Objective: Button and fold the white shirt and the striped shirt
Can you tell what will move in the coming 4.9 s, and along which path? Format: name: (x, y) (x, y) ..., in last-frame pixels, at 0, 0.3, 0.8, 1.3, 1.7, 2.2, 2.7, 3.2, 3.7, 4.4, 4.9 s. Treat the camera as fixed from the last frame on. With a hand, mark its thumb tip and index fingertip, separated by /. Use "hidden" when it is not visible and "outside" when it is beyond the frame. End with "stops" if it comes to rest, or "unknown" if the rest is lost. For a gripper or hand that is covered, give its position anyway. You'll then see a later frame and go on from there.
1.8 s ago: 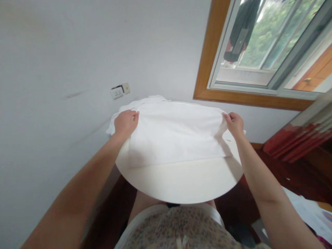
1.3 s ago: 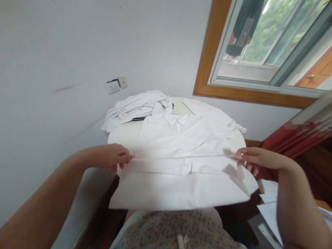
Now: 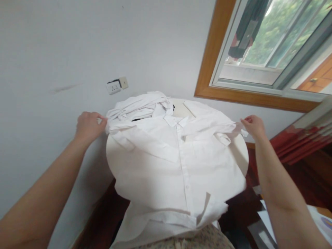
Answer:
right hand: (240, 118)/(243, 121) (200, 117)/(198, 118) (181, 125)/(179, 122) (183, 122)/(182, 122) (182, 122)/(182, 122) (181, 124)/(181, 123) (182, 124)/(181, 124) (186, 118)/(186, 120) stops

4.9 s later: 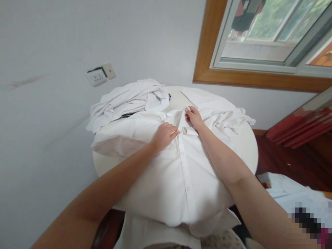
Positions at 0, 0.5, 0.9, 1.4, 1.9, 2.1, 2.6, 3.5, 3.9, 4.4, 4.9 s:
white button-up shirt: (174, 173) (175, 172) (175, 171) (176, 171) (178, 174) (178, 175) (177, 175) (178, 180) (178, 183) (180, 182) (180, 174)
left hand: (180, 132)/(178, 134) (178, 133)/(178, 134) (177, 135)/(175, 136) (178, 140)/(179, 142) (180, 146)/(180, 145) (179, 147)/(180, 145) (180, 147)/(179, 146) (188, 175)/(187, 173) (185, 173)/(185, 173) (185, 173)/(187, 172) (183, 171)/(185, 175)
right hand: (184, 108)/(185, 111) (184, 108)/(186, 111) (187, 104)/(187, 108) (186, 100)/(185, 97) (185, 140)/(179, 138) (185, 141)/(183, 142) (184, 143)/(183, 144) (195, 133)/(190, 134) (196, 136)/(192, 136) (200, 125)/(196, 126) (202, 114)/(199, 115)

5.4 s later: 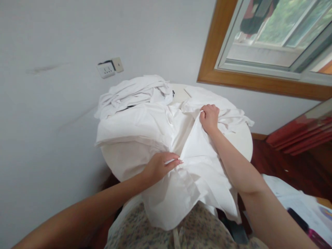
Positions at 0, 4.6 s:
white button-up shirt: (177, 159) (124, 94)
right hand: (204, 112)/(201, 113) (171, 83)/(171, 86)

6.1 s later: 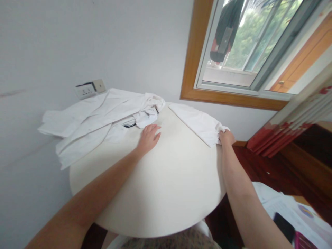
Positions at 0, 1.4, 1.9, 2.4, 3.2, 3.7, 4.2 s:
white button-up shirt: (200, 124) (176, 185) (185, 175) (172, 189) (173, 197) (166, 195) (161, 185)
left hand: (160, 133)/(161, 128) (153, 122)/(161, 125) (146, 142)/(146, 121) unknown
right hand: (221, 131)/(224, 132) (164, 155)/(164, 155) (202, 128)/(201, 122) (214, 134)/(209, 131) (190, 158)/(195, 162) (186, 150)/(195, 151) (208, 124)/(208, 123)

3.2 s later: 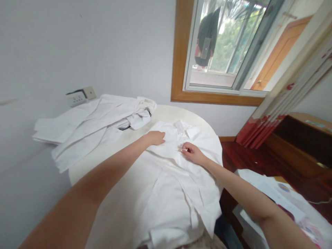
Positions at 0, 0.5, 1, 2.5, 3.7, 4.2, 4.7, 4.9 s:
white button-up shirt: (169, 187) (162, 185) (156, 175) stops
left hand: (165, 140)/(163, 138) (160, 148)/(156, 150) (73, 117)/(70, 114) (159, 132)/(160, 132) (159, 133)/(158, 134) (158, 142)/(161, 143) stops
right hand: (181, 151)/(185, 153) (176, 144)/(185, 144) (196, 121)/(195, 120) (164, 128)/(165, 133) (163, 127)/(167, 132) (171, 122)/(172, 127) stops

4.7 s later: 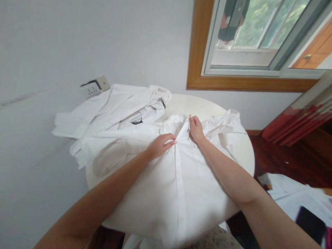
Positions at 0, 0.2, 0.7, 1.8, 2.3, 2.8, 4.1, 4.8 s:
white button-up shirt: (175, 181) (176, 181) (177, 179) (178, 178) (175, 169) (176, 180) (177, 190) (180, 183)
left hand: (176, 143)/(176, 142) (177, 143)/(176, 142) (176, 145)/(176, 146) (177, 172)/(177, 173) (184, 198)/(185, 192) (186, 190)/(184, 187) (176, 164)/(177, 168) (183, 153)/(184, 156)
right hand: (191, 117)/(191, 123) (190, 117)/(190, 124) (196, 115)/(195, 121) (197, 113)/(196, 120) (190, 109)/(190, 113) (183, 173)/(185, 176) (195, 190)/(187, 174) (199, 132)/(200, 136)

